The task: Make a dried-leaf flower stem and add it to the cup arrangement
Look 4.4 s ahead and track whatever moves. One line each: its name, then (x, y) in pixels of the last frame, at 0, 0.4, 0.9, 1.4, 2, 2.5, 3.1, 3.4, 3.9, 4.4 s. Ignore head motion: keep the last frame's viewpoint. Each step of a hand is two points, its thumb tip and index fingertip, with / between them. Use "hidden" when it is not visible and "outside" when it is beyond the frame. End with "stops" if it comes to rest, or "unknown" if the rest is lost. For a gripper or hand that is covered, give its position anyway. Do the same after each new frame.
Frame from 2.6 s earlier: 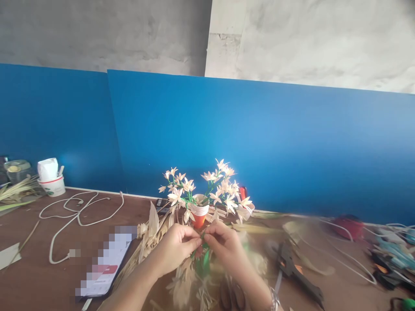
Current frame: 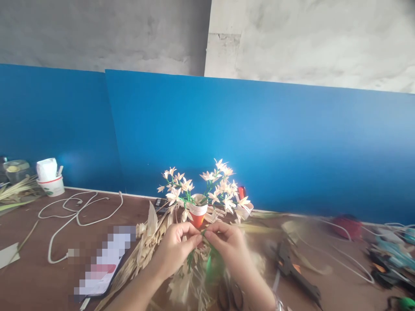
dried-leaf flower stem: (190, 266) (191, 267) (188, 269) (192, 269) (192, 271) (191, 276) (194, 274) (194, 276) (195, 278) (194, 282)
green ribbon: (210, 262) (208, 260) (213, 260) (210, 261) (205, 256) (203, 261) (207, 257) (208, 257) (208, 253) (213, 255)
black hot glue gun: (291, 270) (291, 270) (291, 270) (291, 270) (291, 270) (291, 270) (291, 270) (291, 270) (291, 270) (271, 268)
left hand: (205, 234)/(203, 242) (206, 235)/(206, 246) (207, 241)/(204, 249) (199, 236)/(202, 240) (199, 236)/(203, 242) (200, 238)/(204, 243) (199, 238)/(203, 243) (202, 241)/(205, 247) (206, 241)/(207, 250) (213, 249)/(211, 258)

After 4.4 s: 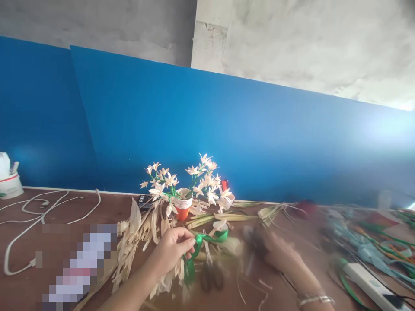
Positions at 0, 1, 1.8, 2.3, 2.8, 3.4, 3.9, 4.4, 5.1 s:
dried-leaf flower stem: (178, 270) (178, 270) (179, 272) (186, 264) (185, 267) (184, 266) (180, 263) stops
black hot glue gun: (247, 249) (219, 250) (219, 231) (214, 224) (210, 226) (209, 227) (205, 225) (203, 224) (208, 222)
left hand: (197, 239)/(195, 247) (196, 236)/(193, 245) (203, 238)/(197, 248) (190, 233)/(195, 235) (189, 233)/(193, 234) (199, 231)/(196, 238) (195, 232)/(192, 239) (190, 231)/(194, 232) (193, 234)/(198, 234)

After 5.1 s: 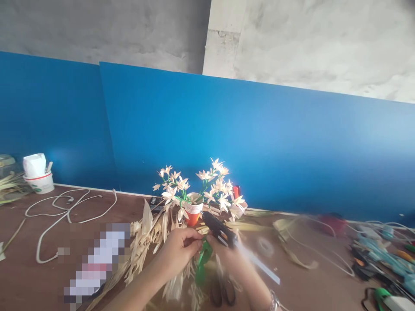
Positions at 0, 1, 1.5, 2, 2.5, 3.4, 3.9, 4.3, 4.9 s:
dried-leaf flower stem: (190, 272) (183, 268) (181, 269) (181, 268) (181, 268) (182, 268) (182, 267) stops
green ribbon: (204, 253) (204, 249) (202, 248) (202, 248) (202, 248) (202, 248) (202, 247) (202, 243) (205, 240)
black hot glue gun: (219, 231) (221, 246) (219, 247) (219, 248) (220, 247) (220, 248) (220, 247) (226, 246) (285, 240)
left hand: (204, 241)/(209, 242) (202, 232)/(200, 233) stops
right hand: (209, 236)/(210, 238) (213, 246)/(217, 254) (213, 246)/(213, 255) (214, 247)/(215, 256) (216, 250)/(216, 256) (218, 251)/(217, 258) (219, 251)/(219, 257) (216, 246)/(220, 256) (277, 251)/(270, 244)

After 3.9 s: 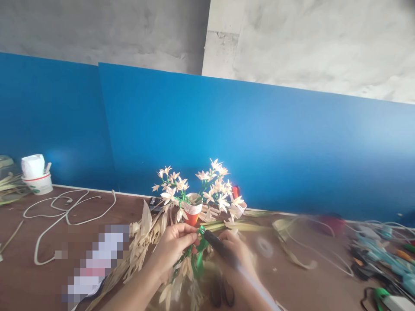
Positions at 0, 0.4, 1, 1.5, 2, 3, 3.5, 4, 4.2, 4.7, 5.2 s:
dried-leaf flower stem: (181, 268) (181, 266) (183, 266) (184, 270) (192, 262) (192, 263) (186, 265) (190, 263) (189, 266) (191, 266) (194, 268)
green ribbon: (201, 248) (201, 244) (204, 241) (205, 241) (202, 235) (202, 241) (200, 238) (196, 241) (195, 243) (199, 239) (199, 242)
black hot glue gun: (219, 247) (225, 246) (283, 240) (279, 250) (273, 263) stops
left hand: (200, 233)/(199, 234) (200, 234)/(199, 234) (200, 234)/(200, 236) (202, 238)/(201, 240) (200, 236)/(202, 238) (198, 238)/(205, 240) (200, 234)/(200, 243) (192, 234)/(196, 240) (193, 233)/(197, 239) (193, 236)/(198, 241) (190, 236)/(196, 242)
right hand: (218, 251)/(218, 257) (215, 247)/(219, 256) (276, 251)/(269, 244) (256, 253)/(245, 242) (201, 234)/(200, 238) (204, 226)/(203, 240) (200, 233)/(201, 237) (198, 231)/(199, 239) (198, 231)/(199, 238) (200, 231)/(203, 240) (200, 232)/(202, 240)

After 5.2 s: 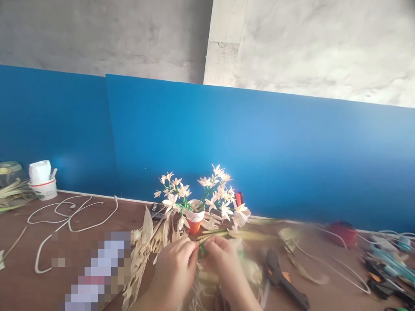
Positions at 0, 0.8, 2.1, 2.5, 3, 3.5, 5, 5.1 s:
dried-leaf flower stem: (196, 280) (196, 280) (181, 278) stops
green ribbon: (202, 251) (199, 254) (195, 268) (195, 265) (194, 270) (195, 272) (203, 260) (203, 261)
left hand: (192, 245)/(198, 252) (190, 246)/(194, 256) (201, 252)/(199, 256) (200, 249)/(198, 254) (203, 252)/(197, 257) (203, 256)/(198, 259) stops
right hand: (202, 241)/(204, 250) (197, 243)/(203, 249) (201, 249)/(204, 253) (198, 244)/(204, 251) (200, 248)/(205, 255) (199, 250)/(204, 257) (204, 237)/(200, 245) (206, 234)/(202, 244)

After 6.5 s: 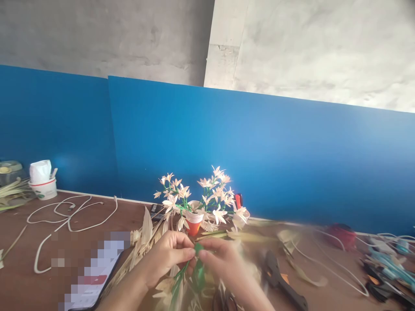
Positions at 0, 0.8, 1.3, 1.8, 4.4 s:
dried-leaf flower stem: (179, 280) (188, 281) (191, 281) (187, 285) (183, 280)
green ribbon: (198, 259) (199, 257) (199, 257) (193, 272) (202, 245)
dark-handled scissors: (223, 297) (223, 297) (223, 297) (223, 297) (209, 273)
left hand: (200, 250)/(195, 258) (198, 251)/(199, 255) (202, 249)/(200, 255) (204, 254)/(202, 259) (202, 250)/(199, 243)
right hand: (198, 247)/(195, 248) (204, 246)/(200, 255) (201, 245)/(201, 256) (201, 243)/(204, 254) (209, 287)/(203, 270)

